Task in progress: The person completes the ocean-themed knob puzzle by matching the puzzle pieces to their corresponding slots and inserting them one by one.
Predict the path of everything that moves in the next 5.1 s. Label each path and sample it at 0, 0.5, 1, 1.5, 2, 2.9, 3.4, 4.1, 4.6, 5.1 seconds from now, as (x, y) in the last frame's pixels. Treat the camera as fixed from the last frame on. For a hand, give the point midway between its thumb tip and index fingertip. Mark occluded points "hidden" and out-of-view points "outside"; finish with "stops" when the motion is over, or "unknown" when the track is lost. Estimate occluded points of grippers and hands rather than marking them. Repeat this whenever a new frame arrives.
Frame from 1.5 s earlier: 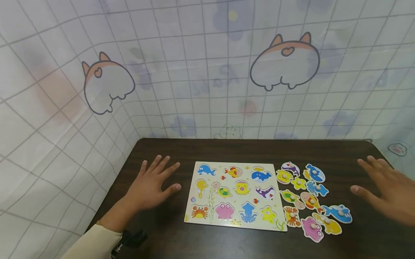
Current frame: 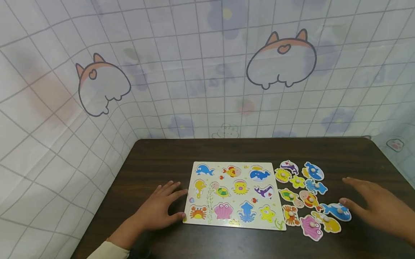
light blue shark puzzle piece: (338, 211) (338, 211) (338, 211) (337, 210) (336, 207) (335, 202) (324, 190) (300, 179) (286, 171) (275, 170)
right hand: (335, 188) (331, 197) (333, 207) (334, 210) (334, 206) (331, 201) (319, 191) (297, 180) (284, 173) (273, 171)

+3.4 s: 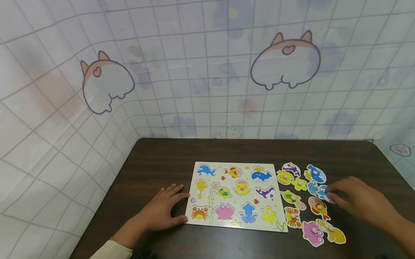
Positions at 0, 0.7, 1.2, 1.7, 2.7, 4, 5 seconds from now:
light blue shark puzzle piece: (326, 192) (302, 181) (289, 173) (277, 171) (256, 169) (232, 167) (220, 167)
right hand: (321, 194) (300, 182) (286, 175) (275, 172) (254, 170) (231, 168) (220, 167)

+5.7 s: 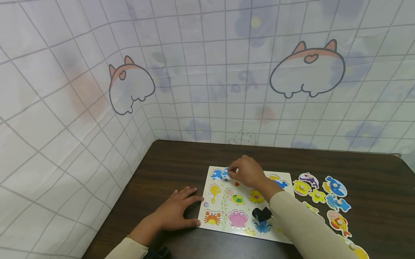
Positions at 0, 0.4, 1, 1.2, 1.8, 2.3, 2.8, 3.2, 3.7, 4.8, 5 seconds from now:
light blue shark puzzle piece: (227, 173) (223, 174) (220, 174) (218, 174) (216, 175) (215, 174) (219, 175) stops
right hand: (227, 172) (223, 172) (220, 171) (218, 171) (216, 171) (217, 171) (223, 171) (231, 174) (244, 180) (282, 186) (289, 189)

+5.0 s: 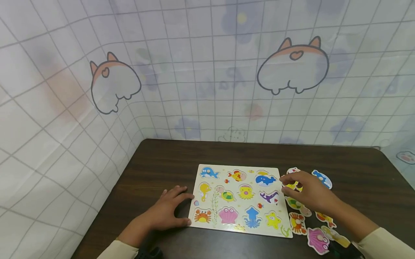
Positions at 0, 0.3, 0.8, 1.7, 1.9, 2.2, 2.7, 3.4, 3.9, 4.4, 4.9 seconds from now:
orange and yellow fish puzzle piece: (325, 218) (325, 218) (325, 218) (323, 213) (323, 214) (323, 212) (320, 210) (302, 200) (293, 192) (280, 186) (270, 180)
right hand: (277, 184) (288, 188) (307, 198) (316, 212) (317, 212) (318, 213) (315, 210) (301, 199) (289, 191) (277, 185) (268, 179)

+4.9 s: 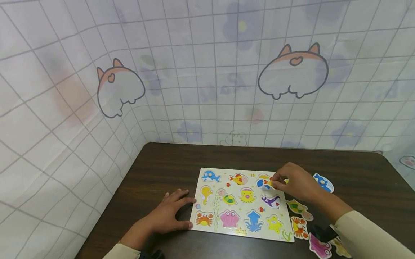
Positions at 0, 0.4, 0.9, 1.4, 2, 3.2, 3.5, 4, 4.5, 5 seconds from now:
orange and yellow fish puzzle piece: (270, 183) (265, 180) (257, 178) (250, 177) (243, 177) (236, 179) stops
right hand: (270, 182) (264, 180) (255, 178) (249, 176) (243, 177) (235, 177) (235, 178) (237, 179) (246, 182) (257, 186)

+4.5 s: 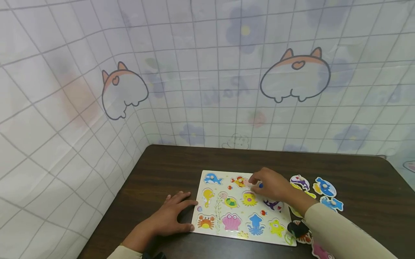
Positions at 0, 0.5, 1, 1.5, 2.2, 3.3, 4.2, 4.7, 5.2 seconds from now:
blue whale puzzle piece with yellow spout: (326, 187) (326, 187) (326, 187) (326, 187) (326, 187) (323, 186) (317, 186) (308, 187) (296, 187)
right hand: (248, 184) (258, 189) (275, 190) (290, 187) (306, 183) (316, 184) (311, 184) (303, 186) (293, 186)

